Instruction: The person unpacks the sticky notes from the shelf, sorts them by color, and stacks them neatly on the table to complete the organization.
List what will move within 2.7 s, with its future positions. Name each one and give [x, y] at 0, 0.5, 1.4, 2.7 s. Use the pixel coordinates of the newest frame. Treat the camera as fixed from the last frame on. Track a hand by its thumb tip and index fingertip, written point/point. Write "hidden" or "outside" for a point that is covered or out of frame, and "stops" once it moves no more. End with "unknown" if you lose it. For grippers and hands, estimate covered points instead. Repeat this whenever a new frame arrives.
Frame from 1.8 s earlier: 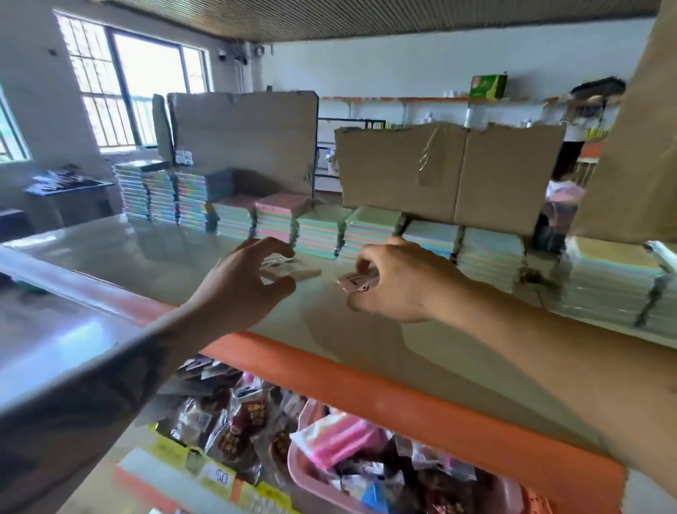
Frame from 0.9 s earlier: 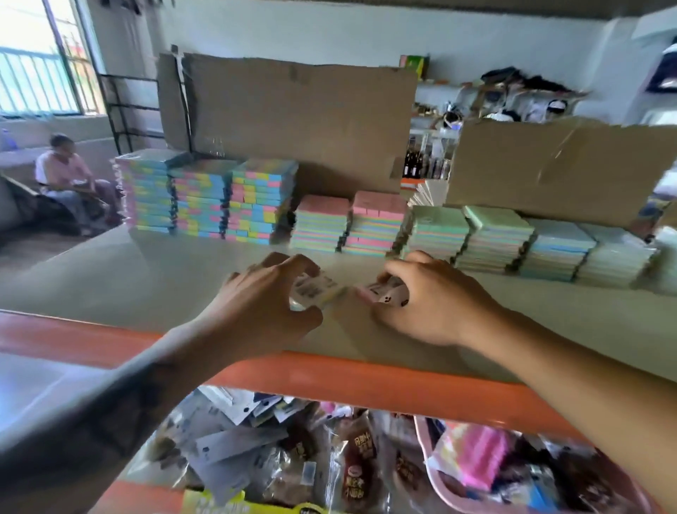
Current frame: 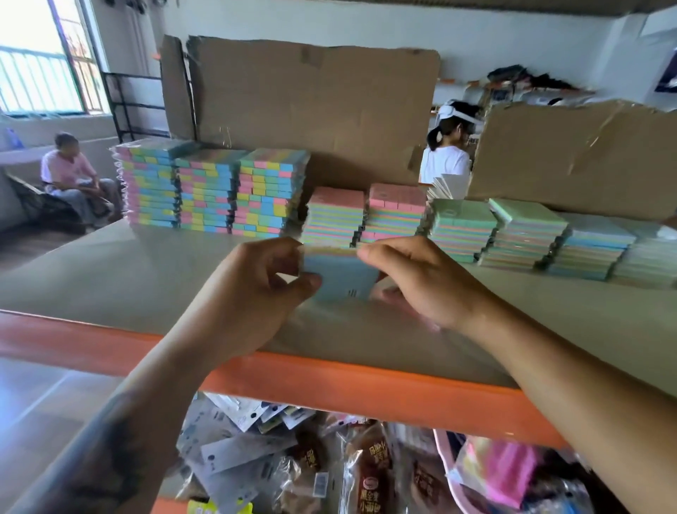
blue sticky note pack: [338, 274] [347, 247] outside [590, 223]
left hand: [324, 277]/[320, 272] [329, 267]/[325, 263] outside/[643, 275] [665, 349]/[614, 299]
right hand: [358, 249]/[374, 281] [368, 248]/[383, 231] outside outside/[671, 180]

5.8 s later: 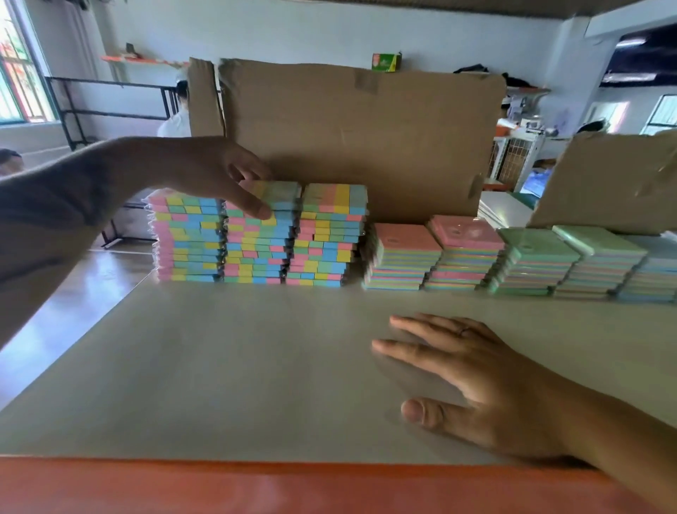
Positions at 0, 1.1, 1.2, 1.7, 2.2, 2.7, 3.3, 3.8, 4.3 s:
left hand: [251, 231]/[264, 195] outside outside outside outside outside outside outside outside
right hand: [409, 415]/[373, 339] outside outside outside outside outside outside outside outside

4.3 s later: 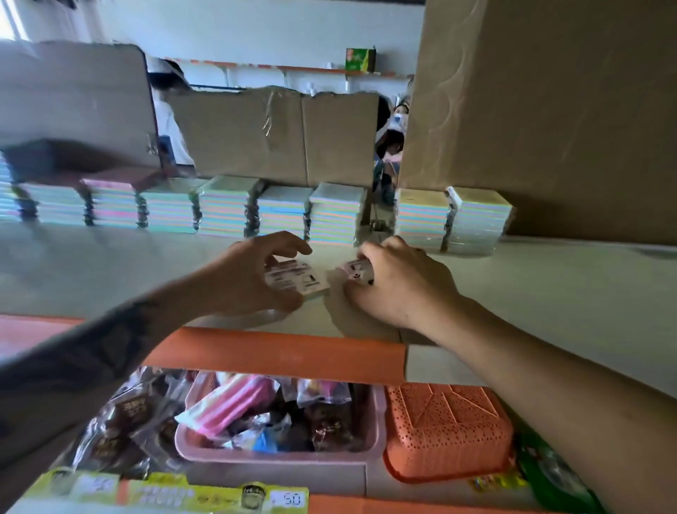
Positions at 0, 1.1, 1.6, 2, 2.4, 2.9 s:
blue sticky note pack: [296, 279] [292, 238] [278, 257] [291, 238] [297, 259] [281, 177]
multicolor striped sticky note pack: [359, 271] [333, 264] stops
left hand: [309, 308]/[313, 257] [278, 262]/[273, 261] [263, 237]/[273, 246] [264, 244]/[267, 245] [282, 231]/[287, 239] [245, 289]/[249, 248]
right hand: [337, 281]/[358, 266] [310, 235]/[314, 226] [304, 276]/[301, 220] [306, 250]/[322, 224] [297, 296]/[291, 242] [269, 199]/[275, 172]

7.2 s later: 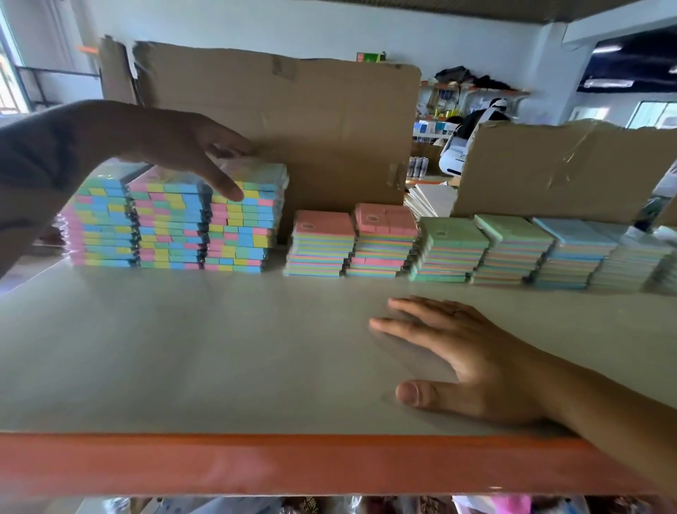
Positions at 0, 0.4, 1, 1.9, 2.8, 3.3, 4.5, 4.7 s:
right hand: [403, 395]/[372, 315] [403, 395]/[372, 316] [591, 401]/[507, 302] outside outside outside outside outside

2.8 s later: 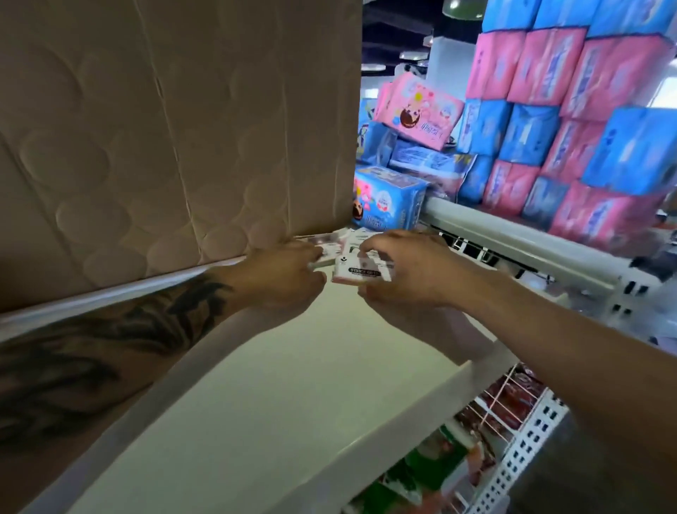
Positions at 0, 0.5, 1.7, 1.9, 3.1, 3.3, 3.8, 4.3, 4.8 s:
blue sticky note pack: [324, 250] [316, 270] hidden hidden hidden hidden hidden hidden hidden
multicolor striped sticky note pack: [362, 262] [379, 268] hidden hidden hidden hidden hidden hidden hidden
left hand: [325, 275]/[319, 268] [318, 301]/[304, 284] unknown
right hand: [357, 290]/[359, 250] [372, 295]/[368, 258] unknown

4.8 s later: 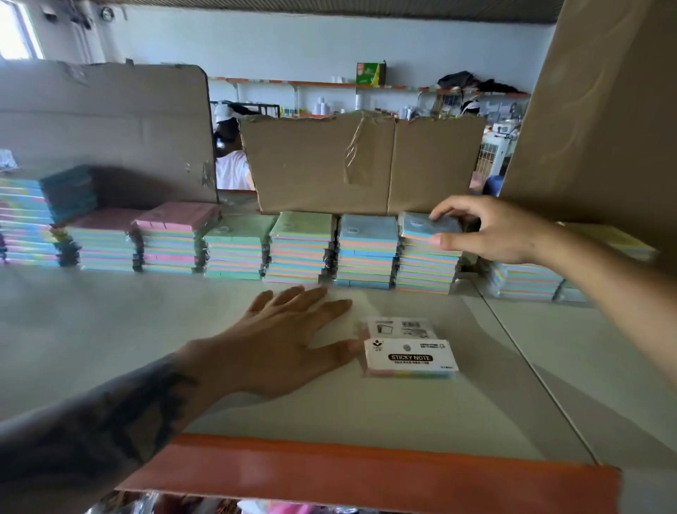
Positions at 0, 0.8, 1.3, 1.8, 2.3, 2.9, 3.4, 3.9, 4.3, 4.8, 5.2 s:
multicolor striped sticky note pack: [407, 348] [406, 350] [390, 317] [370, 295] [189, 299] outside outside outside outside hidden hidden
left hand: [356, 344]/[350, 295] [354, 337]/[354, 297] [360, 324]/[361, 319] [349, 298]/[346, 311] [65, 295]/[113, 286] outside outside outside outside/[51, 277] outside/[535, 391] outside
right hand: [430, 244]/[430, 226] [418, 394]/[398, 340] [410, 286]/[405, 313] [362, 347]/[370, 273] [154, 341]/[175, 288] outside outside outside [54, 317]/[131, 262] outside/[639, 415] outside

